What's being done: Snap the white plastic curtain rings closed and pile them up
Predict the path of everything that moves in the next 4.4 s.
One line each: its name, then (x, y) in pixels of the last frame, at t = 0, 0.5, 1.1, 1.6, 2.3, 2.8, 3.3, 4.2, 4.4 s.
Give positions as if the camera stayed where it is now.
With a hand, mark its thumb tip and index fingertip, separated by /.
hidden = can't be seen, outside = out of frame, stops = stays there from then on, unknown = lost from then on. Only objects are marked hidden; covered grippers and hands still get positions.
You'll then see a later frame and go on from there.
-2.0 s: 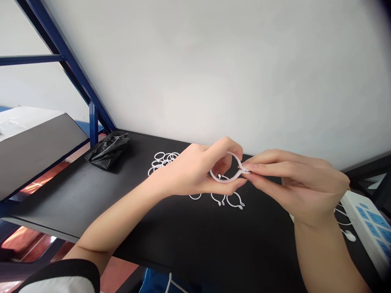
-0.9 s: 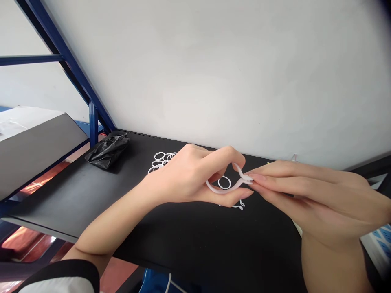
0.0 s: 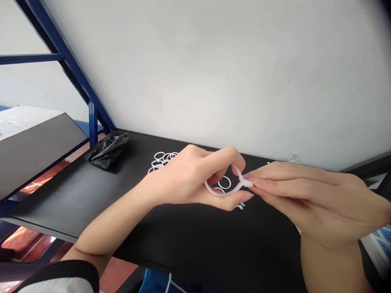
white plastic curtain ring: (223, 178) (223, 178) (223, 178) (215, 162) hidden hidden hidden hidden hidden
white plastic curtain ring: (218, 191) (218, 191) (218, 191) (218, 191) (216, 198) (271, 176) (298, 172) (266, 169) (248, 162)
left hand: (244, 193)/(234, 180) (243, 194)/(232, 179) (241, 193)/(233, 179) (230, 170)/(218, 162) (188, 175)/(185, 166) (197, 163)/(190, 155) (303, 204)/(290, 161) (267, 177)/(265, 177) (258, 169)/(254, 170)
right hand: (254, 184)/(251, 188) (256, 185)/(250, 189) (256, 184)/(247, 185) (240, 172)/(232, 173) (222, 192)/(217, 193) (240, 151)/(265, 172) (276, 134)/(268, 169) unknown

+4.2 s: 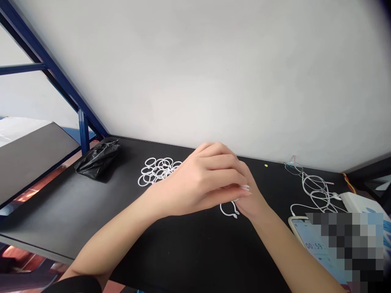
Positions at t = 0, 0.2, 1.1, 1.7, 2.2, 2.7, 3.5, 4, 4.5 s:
white plastic curtain ring: (239, 186) (221, 178) (238, 159) (234, 171) (219, 180) (224, 170) (219, 154) (221, 157) (202, 168)
left hand: (247, 192)/(246, 191) (236, 183)/(232, 184) (241, 194)/(249, 148) (251, 215)/(253, 164) (220, 221)/(249, 156) (241, 193)/(257, 157) (236, 163)/(249, 145) (233, 162)/(238, 145) (235, 165)/(222, 167)

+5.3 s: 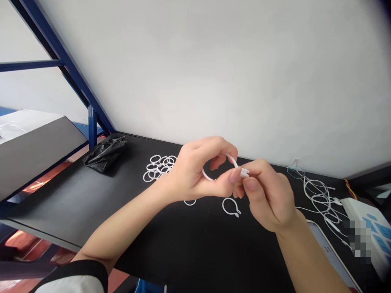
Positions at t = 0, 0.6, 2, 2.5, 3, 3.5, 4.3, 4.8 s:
white plastic curtain ring: (219, 167) (218, 167) (218, 167) (219, 163) (215, 152) (194, 174) hidden hidden
white plastic curtain ring: (218, 189) (218, 189) (218, 189) (218, 189) (218, 189) (219, 184) (219, 178) (230, 177)
left hand: (249, 174)/(234, 169) (239, 170)/(230, 173) (236, 172)/(234, 177) (241, 174)/(237, 171) (224, 161)/(219, 143) (218, 156)/(216, 148) (225, 166)/(220, 157) (239, 203)/(236, 170)
right hand: (240, 181)/(237, 188) (239, 181)/(239, 196) (235, 184)/(232, 196) (237, 174)/(231, 190) (228, 157)/(222, 171) (202, 175)/(201, 177) (221, 177)/(223, 176) (227, 170)/(239, 177)

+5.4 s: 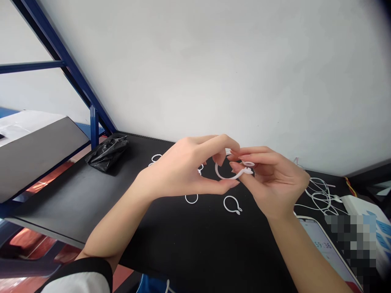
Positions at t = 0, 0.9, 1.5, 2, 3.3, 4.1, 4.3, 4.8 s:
white plastic curtain ring: (230, 165) (231, 161) (230, 156) (229, 158) (219, 169) stops
left hand: (235, 182)/(236, 159) (240, 183)/(233, 153) (241, 180)/(239, 148) (244, 182)/(237, 150) (250, 195)/(234, 170) (249, 193)/(234, 172) stops
right hand: (231, 167)/(240, 161) (245, 161)/(245, 154) (242, 166)/(250, 156) (243, 166)/(258, 160) (238, 178)/(247, 179) (243, 178)/(244, 180) stops

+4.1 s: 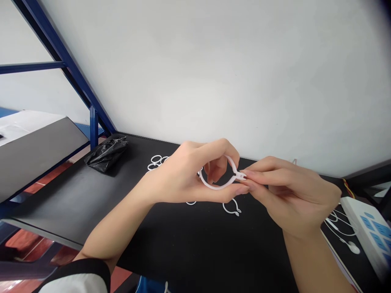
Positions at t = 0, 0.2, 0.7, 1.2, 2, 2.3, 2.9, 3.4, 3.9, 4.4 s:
left hand: (247, 194)/(233, 173) (248, 195)/(233, 175) (248, 194)/(233, 175) (248, 195)/(233, 177) (250, 194)/(232, 177) (248, 199)/(233, 180) (250, 203)/(235, 179) (249, 203)/(234, 178) (253, 217)/(233, 176) (256, 210)/(235, 178)

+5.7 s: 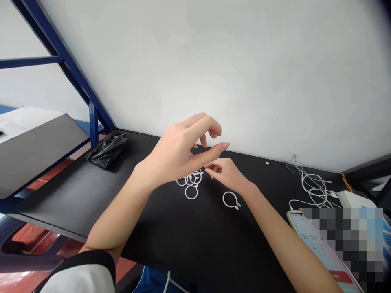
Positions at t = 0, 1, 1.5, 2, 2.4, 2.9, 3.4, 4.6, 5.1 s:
white plastic curtain ring: (230, 199) (223, 163) (256, 154) (250, 153) (242, 152) (235, 159) (234, 172) (219, 160) (236, 158)
left hand: (225, 146)/(219, 143) (228, 157)/(220, 152) (239, 178)/(234, 175) (238, 169)/(240, 171) (245, 167)/(239, 170) (240, 164)/(241, 163) (246, 188)/(247, 178) (227, 163)/(229, 167) (246, 177)/(247, 149)
right hand: (208, 170)/(205, 171) (225, 155)/(231, 158) (249, 145)/(264, 150) (242, 148)/(259, 147) (230, 155)/(237, 151) (228, 161)/(229, 156) (227, 163)/(227, 159) (224, 164)/(230, 156) (261, 145)/(254, 154)

